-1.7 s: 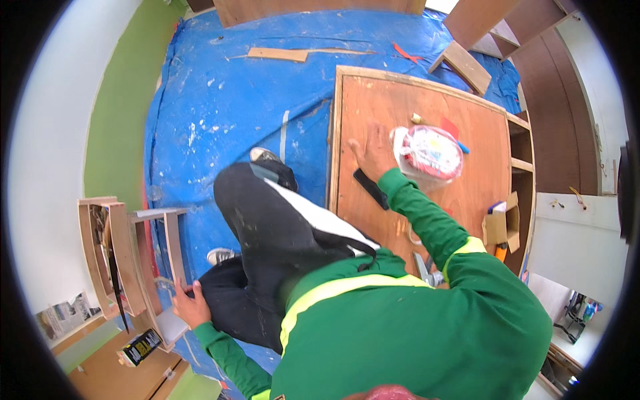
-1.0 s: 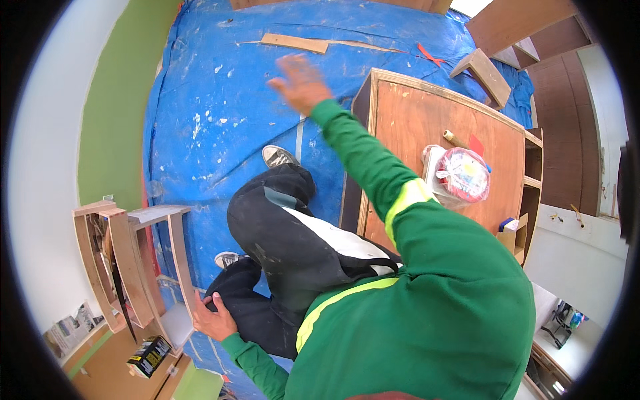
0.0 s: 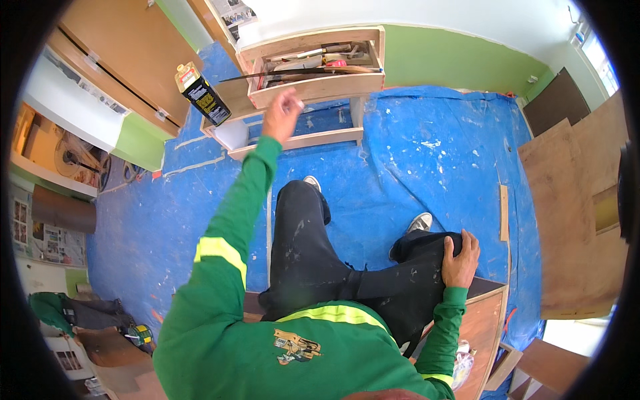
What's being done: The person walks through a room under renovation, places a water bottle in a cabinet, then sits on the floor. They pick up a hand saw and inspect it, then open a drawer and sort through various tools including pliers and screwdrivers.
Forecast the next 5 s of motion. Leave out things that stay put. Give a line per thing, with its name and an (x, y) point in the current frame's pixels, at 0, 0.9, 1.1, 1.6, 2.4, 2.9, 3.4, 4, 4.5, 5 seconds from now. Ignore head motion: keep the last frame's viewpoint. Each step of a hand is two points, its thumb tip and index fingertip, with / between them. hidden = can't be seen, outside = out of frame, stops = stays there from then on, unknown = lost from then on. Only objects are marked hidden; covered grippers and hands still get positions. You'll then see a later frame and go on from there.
hand saw with wooden handle: (300, 71) (290, 47) (304, 34) (376, 231) (396, 246) (396, 265) (398, 269) (409, 256) (399, 247) (396, 233)
left hand: (300, 106)/(295, 92) (267, 44)/(277, 41) (257, 30)/(273, 24) (344, 210)/(360, 211) (364, 184)/(361, 168) (382, 181)/(380, 185) (384, 181)/(385, 183) (405, 221)/(407, 219) (403, 203)/(405, 208) (394, 185)/(399, 185)
right hand: (449, 240)/(465, 231) (439, 232)/(450, 225) (444, 222)/(448, 213) (423, 269)/(443, 246) (421, 266)/(419, 268) (418, 285)/(414, 290) (419, 295)/(415, 300) (428, 268)/(422, 271) (420, 256)/(412, 256) (408, 283)/(404, 280)

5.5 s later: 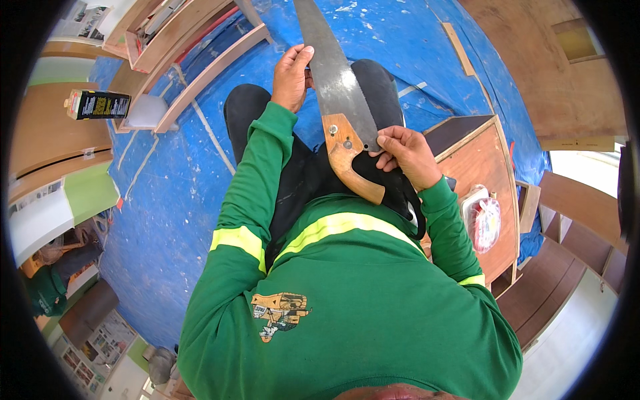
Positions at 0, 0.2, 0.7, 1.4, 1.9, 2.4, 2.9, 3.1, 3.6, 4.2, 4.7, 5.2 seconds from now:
hand saw with wooden handle: (339, 93) (338, 92) (334, 90) (335, 90) (307, 37) (338, 50) (352, 51) (352, 51) (349, 54) (347, 57) stops
left hand: (308, 49)/(316, 47) (307, 48)/(314, 46) (303, 47)/(309, 45) (305, 48)/(311, 42) (310, 81)/(305, 50) (318, 94)/(313, 64) (318, 77)/(317, 66) (319, 78)/(317, 66) (314, 76)/(315, 70) (306, 72)/(312, 75) stops
right hand: (381, 137)/(376, 139) (381, 135)/(376, 137) (380, 135)/(374, 135) (378, 135)/(373, 135) (343, 72)/(341, 75) (357, 30)/(345, 30) (373, 38)/(367, 38) (375, 38)/(367, 39) (371, 40)/(366, 39) (369, 40)/(363, 41) stops

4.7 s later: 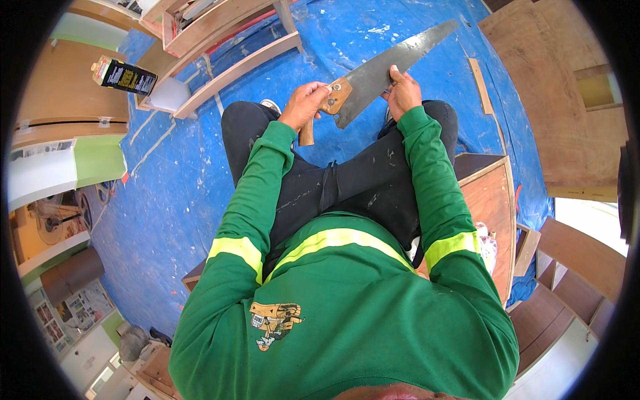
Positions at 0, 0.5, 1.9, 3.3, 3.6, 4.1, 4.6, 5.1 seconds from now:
left hand: (329, 87)/(333, 92) (331, 91)/(334, 90) (325, 87)/(329, 91) (330, 96)/(331, 92) (333, 99)/(332, 92) stops

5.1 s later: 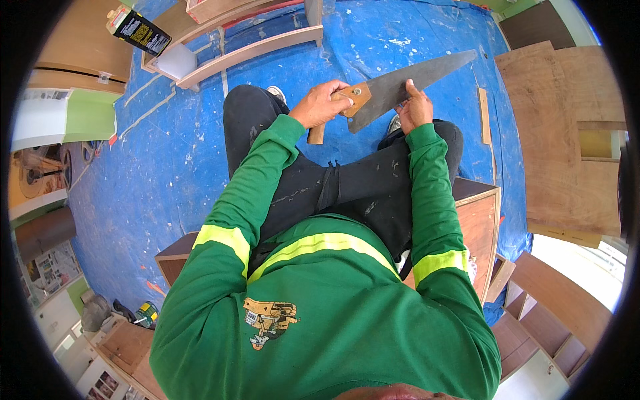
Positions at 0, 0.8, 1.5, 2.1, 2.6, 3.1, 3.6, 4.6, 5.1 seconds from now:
hand saw with wooden handle: (385, 90) (387, 90) (381, 90) (375, 89) (380, 87) (384, 84) (372, 70) (377, 73) (378, 73)
left hand: (353, 102)/(351, 93) (353, 104)/(349, 92) (345, 95)/(346, 93) (340, 91)/(338, 97) (350, 103)/(346, 82) (348, 115)/(351, 85) (360, 109)/(368, 105) (361, 118)/(361, 111) (360, 117)/(360, 112)
right hand: (409, 80)/(407, 82) (409, 80)/(406, 81) (404, 78)/(399, 78) (399, 77)/(394, 76) (402, 78)/(401, 73) (408, 73)/(406, 69) (403, 70)/(391, 68) (394, 72)/(388, 67) (392, 73)/(388, 73)

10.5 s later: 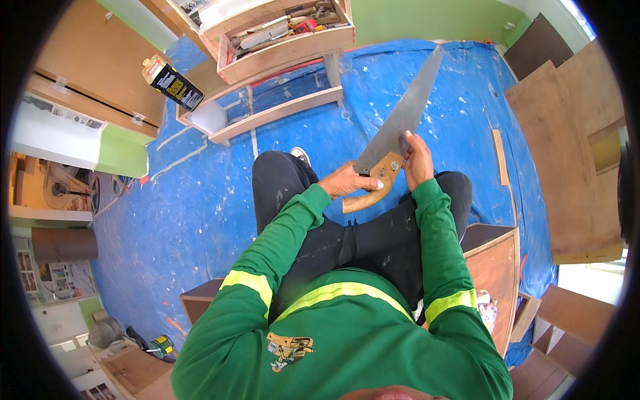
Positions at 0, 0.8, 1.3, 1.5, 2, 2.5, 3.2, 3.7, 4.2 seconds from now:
hand saw with wooden handle: (396, 133) (395, 133) (396, 133) (396, 134) (395, 134) (395, 133) (392, 128) (383, 115) (386, 120)
left hand: (381, 186)/(384, 170) (382, 186)/(385, 170) (381, 185)/(385, 170) (381, 186)/(385, 171) (382, 186)/(385, 172) (380, 186)/(383, 172) (367, 182)/(368, 171) (362, 170)/(366, 166) (350, 168)/(357, 155)
right hand: (409, 133)/(402, 134) (411, 134)/(404, 135) (411, 133)/(403, 135) (412, 133)/(404, 134) (412, 133)/(403, 133) (410, 133)/(401, 135) (403, 128)/(391, 129) (458, 155)/(463, 149) (477, 257)/(490, 266)

